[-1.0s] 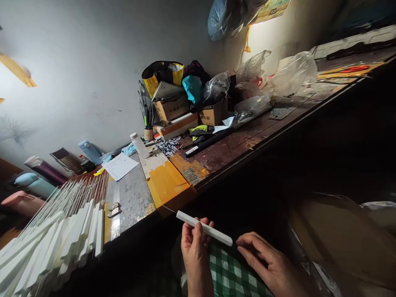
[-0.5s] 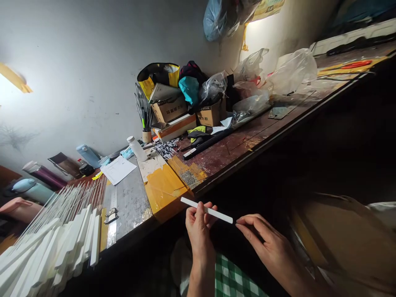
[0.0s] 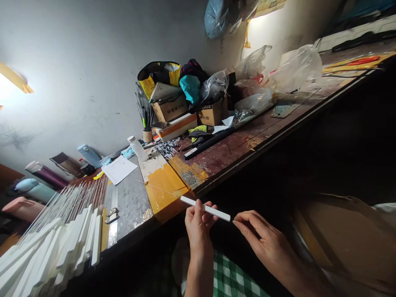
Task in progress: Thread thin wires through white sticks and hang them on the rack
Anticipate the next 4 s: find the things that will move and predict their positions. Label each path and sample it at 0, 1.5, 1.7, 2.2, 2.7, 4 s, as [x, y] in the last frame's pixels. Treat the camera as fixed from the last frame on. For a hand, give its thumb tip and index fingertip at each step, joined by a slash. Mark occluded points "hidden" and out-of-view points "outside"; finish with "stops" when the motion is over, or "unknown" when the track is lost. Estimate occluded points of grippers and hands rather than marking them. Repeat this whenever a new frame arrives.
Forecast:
white stick: [206, 209] [204, 210] [206, 211] [202, 215] [205, 215] [212, 218]
thin metal wire: [173, 194] [172, 195] [174, 195] [168, 195] [171, 196] [245, 238]
left hand: [198, 199]/[201, 208] [197, 200]/[200, 209] [199, 201]/[202, 210] [193, 205]/[197, 212] [198, 206]/[199, 215] [203, 207]/[205, 215]
right hand: [237, 221]/[235, 222] [239, 225]/[234, 231] [239, 226]/[235, 230] [263, 247]/[265, 261] [263, 249]/[258, 253] [259, 245]/[255, 249]

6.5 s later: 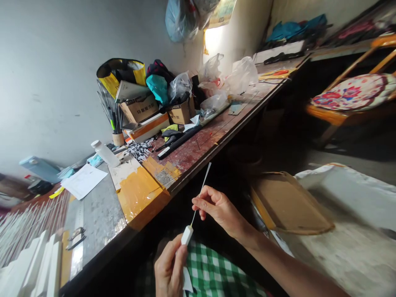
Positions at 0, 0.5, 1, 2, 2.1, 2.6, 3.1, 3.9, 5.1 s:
white stick: hidden [171, 240] [154, 248] [149, 248] [148, 248] [143, 255] [161, 246] [178, 234] [172, 238]
thin metal wire: [200, 195] [174, 201] [150, 204] [155, 206] [157, 205] [137, 210] [178, 208] [183, 194] [154, 209]
right hand: [192, 200]/[199, 204] [181, 190]/[180, 198] [168, 181]/[164, 186] [171, 239]/[167, 243] [171, 240]/[167, 242] [170, 181]/[162, 186] [175, 224]/[167, 224] [179, 199]/[172, 202] [189, 197]/[187, 201]

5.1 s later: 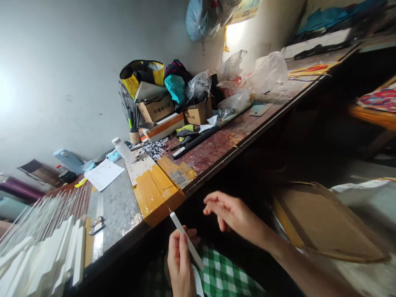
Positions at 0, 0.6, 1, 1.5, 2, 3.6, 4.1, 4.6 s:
white stick: [187, 240] [193, 212] [192, 209] [195, 212] [196, 214] [204, 237] hidden hidden
thin metal wire: [169, 209] [222, 227] [221, 221] [224, 226] [226, 230] [222, 200] [223, 204] [217, 209]
left hand: [183, 234]/[186, 230] [184, 205]/[189, 208] [184, 199]/[187, 205] [186, 201]/[189, 207] [187, 202]/[189, 208] [200, 233]/[210, 240] unknown
right hand: [207, 201]/[204, 204] [234, 229]/[229, 232] [231, 223]/[228, 229] [231, 229]/[231, 236] [235, 234]/[243, 250] [221, 200]/[208, 198] [218, 197]/[222, 204] [211, 207]/[215, 215]

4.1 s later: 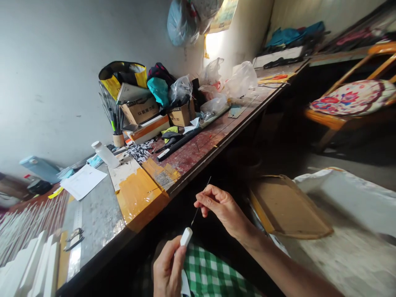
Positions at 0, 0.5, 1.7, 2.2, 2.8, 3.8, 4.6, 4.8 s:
white stick: hidden hidden [171, 241] [154, 252] outside outside outside outside
thin metal wire: [201, 201] [197, 206] [172, 211] [151, 219] hidden hidden hidden hidden
right hand: [197, 194]/[201, 201] [191, 205]/[195, 212] [181, 189]/[178, 194] [167, 179]/[163, 184] [165, 204]/[161, 208] [76, 267]/[73, 271] [121, 279]/[106, 295] [126, 282]/outside

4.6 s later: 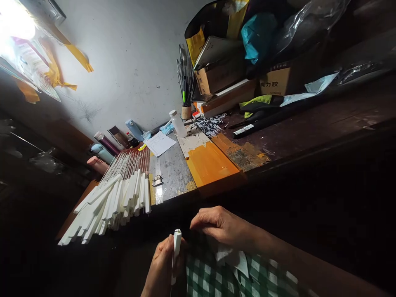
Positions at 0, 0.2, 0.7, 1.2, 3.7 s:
white stick: [176, 249] [178, 243] [176, 226] [173, 230] [212, 280]
left hand: [173, 234]/[183, 250] [179, 237]/[181, 242] [182, 229]/[175, 228] [173, 224]/[172, 222] outside
right hand: [200, 229]/[189, 233] [205, 235]/[194, 240] [242, 191]/[233, 191] [225, 174]/[216, 170] [238, 256]/[235, 249]

